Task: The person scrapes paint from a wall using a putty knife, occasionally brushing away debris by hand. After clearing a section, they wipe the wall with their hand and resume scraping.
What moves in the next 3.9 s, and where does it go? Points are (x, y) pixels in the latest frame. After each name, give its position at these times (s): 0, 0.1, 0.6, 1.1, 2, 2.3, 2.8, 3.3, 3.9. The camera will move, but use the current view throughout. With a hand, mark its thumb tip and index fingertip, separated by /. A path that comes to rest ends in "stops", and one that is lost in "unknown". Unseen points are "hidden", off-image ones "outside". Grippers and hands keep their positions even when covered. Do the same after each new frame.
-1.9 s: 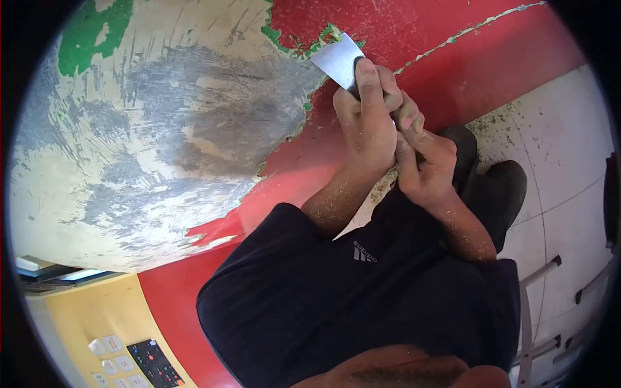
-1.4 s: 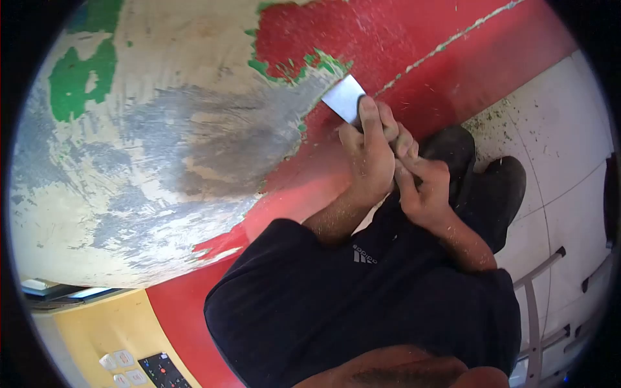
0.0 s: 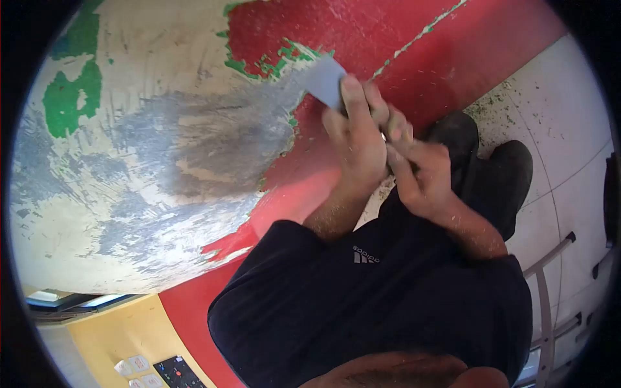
metal putty knife with wooden handle: (329, 84) (312, 66) (317, 88) (325, 87) (299, 106) (291, 105) (300, 101) (297, 87) (323, 75)
left hand: (341, 72)/(369, 110) (331, 71)/(360, 109) (330, 77)/(362, 102) (342, 84)/(372, 108) (307, 90)/(339, 113) (297, 92)/(334, 115) (315, 97)/(349, 118) (312, 81)/(350, 106) (336, 82)/(371, 118)
right hand: (397, 148)/(384, 141) (384, 145)/(374, 140) (381, 151)/(376, 148) (386, 154)/(382, 153) (368, 163)/(358, 158) (360, 166)/(352, 160) (364, 169)/(356, 159) (367, 155)/(358, 136) (380, 155)/(373, 130)

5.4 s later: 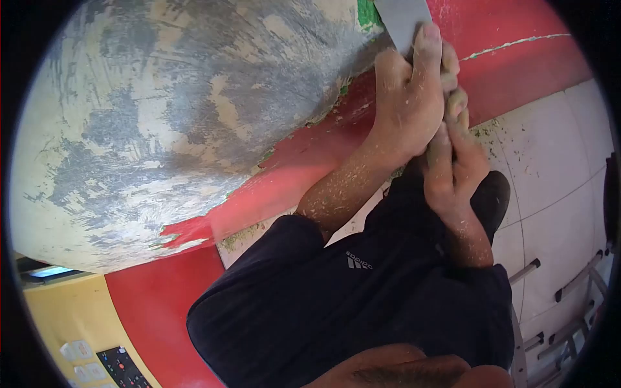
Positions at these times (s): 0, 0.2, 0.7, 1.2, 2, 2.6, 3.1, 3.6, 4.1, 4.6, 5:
metal putty knife with wooden handle: (405, 23) (417, 25) (414, 42) (398, 8) (406, 45) (399, 43) (411, 47) (410, 13) (410, 51) (402, 40) (402, 49)
left hand: (425, 36)/(441, 85) (438, 30)/(451, 76) (435, 46)/(438, 94) (425, 4)/(443, 60) (426, 44)/(447, 83) (421, 44)/(431, 82) (435, 47)/(447, 89) (435, 10)/(456, 62) (434, 36)/(443, 84) (419, 34)/(442, 80) (425, 46)/(437, 94)
right hand: (437, 134)/(434, 111) (442, 127)/(443, 99) (439, 126)/(441, 101) (438, 107)/(439, 81) (440, 137)/(435, 120) (435, 129)/(432, 112) (443, 129)/(441, 107) (448, 114)/(445, 92) (448, 125)/(448, 100) (437, 131)/(435, 109) (433, 133)/(432, 115)

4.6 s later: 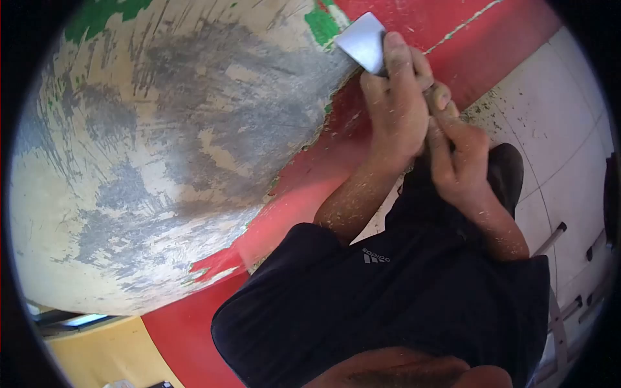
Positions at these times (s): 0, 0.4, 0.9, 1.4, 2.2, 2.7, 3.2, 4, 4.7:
metal putty knife with wooden handle: (367, 46) (369, 55) (356, 41) (342, 35) (358, 61) (329, 31) (365, 32) (357, 43) (361, 54)
left hand: (381, 35)/(417, 75) (390, 45)/(415, 91) (378, 35)/(402, 72) (366, 27)/(399, 62) (376, 46)/(403, 92) (349, 5)/(392, 66) (384, 20)/(414, 65) (381, 27)/(412, 72) (378, 31)/(413, 76)
right hand: (426, 128)/(419, 106) (422, 132)/(416, 113) (415, 132)/(408, 110) (412, 123)/(406, 104) (412, 141)/(406, 123) (405, 126)/(400, 104) (424, 117)/(419, 100) (415, 130)/(412, 103) (420, 129)/(415, 108)

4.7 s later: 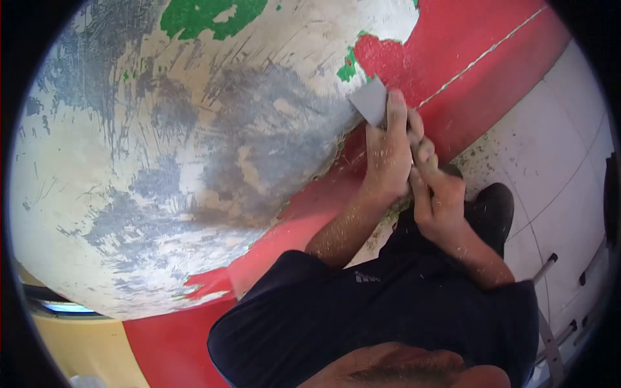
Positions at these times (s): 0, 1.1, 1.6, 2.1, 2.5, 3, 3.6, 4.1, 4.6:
metal putty knife with wooden handle: (373, 103) (373, 72) (385, 87) (371, 71) (384, 96) (506, 160) (471, 217) (404, 138) (371, 85)
left hand: (387, 86)/(410, 122) (387, 55)/(418, 101) (401, 71)/(425, 112) (390, 60)/(415, 107) (411, 105)/(422, 104) (400, 202)/(411, 179) (376, 236)/(383, 222) (381, 131)/(432, 135) (375, 84)/(410, 89)
right hand: (413, 164)/(410, 147) (421, 149)/(418, 134) (424, 157)/(422, 138) (413, 158)/(414, 137) (425, 161)/(411, 145) (513, 187)/(505, 169) (465, 235)/(475, 213) (413, 189)/(417, 160) (409, 165)/(406, 151)

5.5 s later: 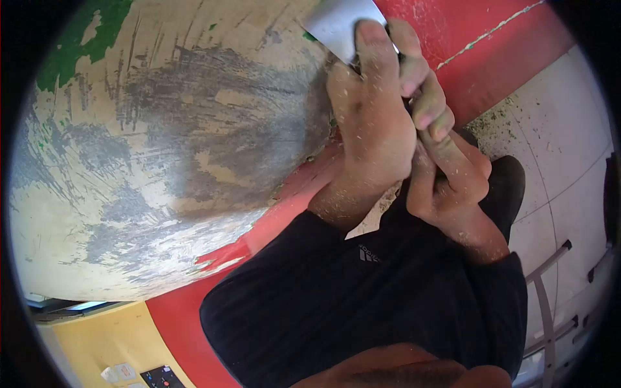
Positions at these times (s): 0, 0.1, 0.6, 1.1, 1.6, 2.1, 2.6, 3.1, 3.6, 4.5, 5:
metal putty knife with wooden handle: (342, 31) (351, 47) (334, 23) (351, 48) (357, 38) (348, 20) (353, 61) (339, 61) (354, 70) (383, 91) (384, 66)
left hand: (354, 20)/(406, 61) (362, 39)/(405, 81) (369, 13)/(412, 49) (377, 33)/(413, 68) (391, 28)/(421, 69) (378, 3)/(420, 59) (378, 45)/(412, 83) (371, 46)/(416, 84) (390, 60)/(422, 94) (415, 84)/(432, 111) (421, 65)/(439, 99)
right hand: (412, 143)/(409, 123) (412, 155)/(410, 136) (421, 144)/(423, 119) (432, 158)/(423, 138) (429, 146)/(426, 128) (431, 137)/(431, 123) (423, 161)/(421, 159) (413, 167)/(408, 159) (414, 177)/(411, 169) (423, 176)/(417, 163) (431, 158)/(421, 145)

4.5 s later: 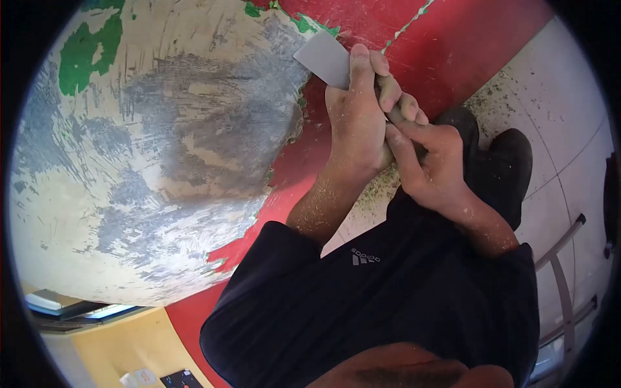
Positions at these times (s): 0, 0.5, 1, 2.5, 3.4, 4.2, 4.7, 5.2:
metal putty knife with wooden handle: (328, 62) (316, 40) (328, 70) (330, 57) (321, 61) (320, 49) (315, 48) (309, 54)
left hand: (354, 49)/(378, 70) (346, 29)/(373, 54) (350, 48)/(376, 73) (354, 48)/(382, 71) (351, 47)/(377, 76) (349, 35)/(378, 61) (344, 41)/(370, 63) (342, 45)/(371, 66)
right hand: (387, 135)/(378, 124) (387, 114)/(375, 103) (387, 133)/(377, 126) (387, 130)/(375, 110) (384, 124)/(374, 111) (385, 124)/(375, 114) (384, 127)/(373, 121) (381, 122)/(369, 112)

